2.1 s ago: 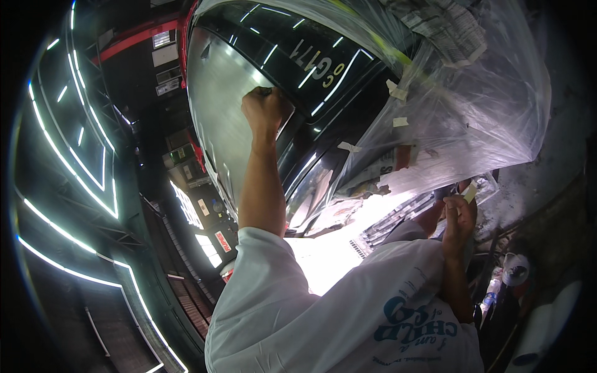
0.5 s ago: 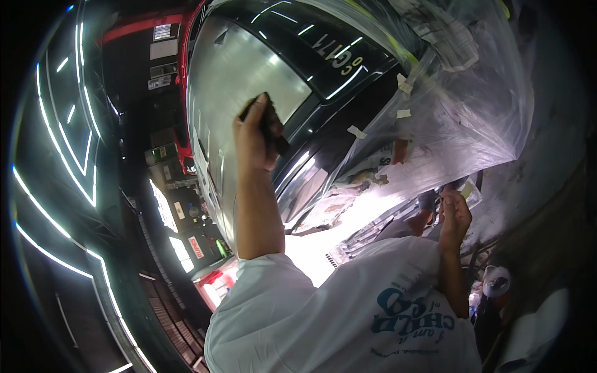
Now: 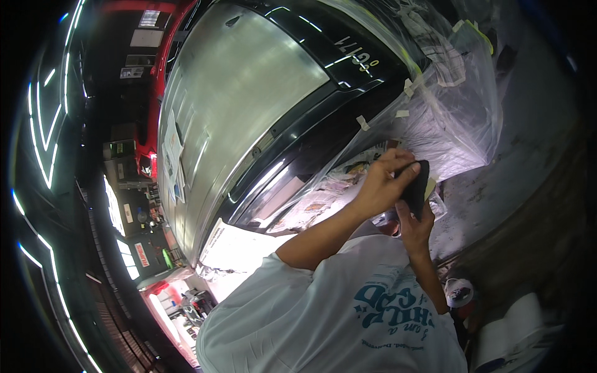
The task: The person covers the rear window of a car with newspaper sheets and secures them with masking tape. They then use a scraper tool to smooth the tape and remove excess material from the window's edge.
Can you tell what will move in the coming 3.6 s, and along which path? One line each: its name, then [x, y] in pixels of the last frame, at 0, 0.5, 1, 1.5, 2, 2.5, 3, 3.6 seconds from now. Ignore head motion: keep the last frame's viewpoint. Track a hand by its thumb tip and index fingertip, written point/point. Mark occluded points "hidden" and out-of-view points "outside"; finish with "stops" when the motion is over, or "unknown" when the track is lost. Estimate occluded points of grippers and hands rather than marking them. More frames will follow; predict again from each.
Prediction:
black sandpaper sheet: [416, 186] [438, 197] [445, 185] [461, 182] [455, 174] [471, 195] [473, 172] [435, 191]
roll of masking tape: [430, 188] [448, 204] [456, 194] hidden hidden hidden hidden [420, 222]
left hand: [417, 173]/[416, 164] [330, 99]/[332, 78] [320, 106]/[319, 85] [391, 140]/[373, 117] [401, 71]/[380, 66] [350, 61]/[330, 53] [425, 70]/[408, 46] [336, 218]/[331, 220]
right hand: [405, 201]/[408, 190] [431, 206]/[425, 210] [438, 195]/[433, 198] [453, 192]/[447, 196] [448, 186]/[443, 192] [462, 202]/[453, 214] [465, 181]/[460, 187] [424, 204]/[423, 208]

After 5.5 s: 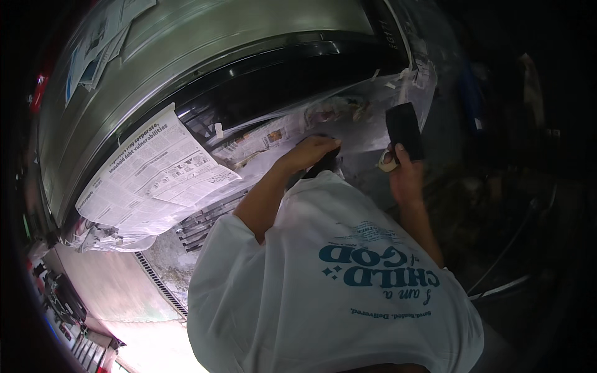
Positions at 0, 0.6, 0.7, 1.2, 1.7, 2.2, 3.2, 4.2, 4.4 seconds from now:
black sandpaper sheet: [404, 131] [372, 142] [372, 144] [384, 142] [416, 129] [415, 155] [418, 50] [379, 34] [379, 35]
roll of masking tape: [387, 161] [362, 175] [361, 177] [365, 173] [337, 144] [325, 146] [276, 75] [277, 82] [278, 82]
left hand: [332, 146]/[333, 153] [354, 150]/[363, 140] [353, 162]/[360, 146] [368, 162]/[373, 147] [347, 120]/[358, 126] [344, 119]/[354, 127] [260, 44]/[270, 52] [261, 50]/[258, 62] [263, 50]/[259, 63]
right hand: [401, 145]/[397, 142] [379, 159]/[365, 151] [380, 163]/[365, 153] [394, 157]/[382, 150] [429, 137]/[428, 129] [428, 141]/[421, 133] [406, 49]/[407, 53] [373, 36]/[373, 31] [373, 37]/[373, 32]

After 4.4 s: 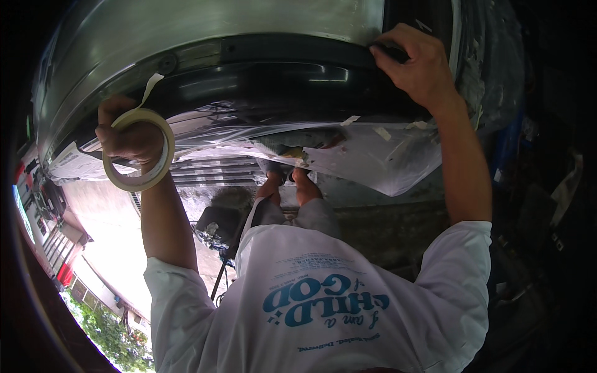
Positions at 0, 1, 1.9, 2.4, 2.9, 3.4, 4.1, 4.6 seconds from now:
black sandpaper sheet: [392, 51] [387, 55] [378, 50] [379, 51] [360, 40] [348, 38] [327, 33] [358, 41]
left hand: [98, 127]/[133, 102] [92, 133]/[132, 112] [94, 129]/[134, 112] [98, 135]/[137, 115] [99, 127]/[137, 111] [100, 128]/[140, 110] [101, 121]/[141, 105] [103, 122]/[146, 109]
right hand: [375, 52]/[381, 41] [370, 54]/[375, 44] [361, 48]/[362, 42] [360, 51]/[362, 40] [342, 43]/[346, 33] [333, 45]/[335, 30] [312, 38]/[314, 28] [345, 48]/[347, 36]

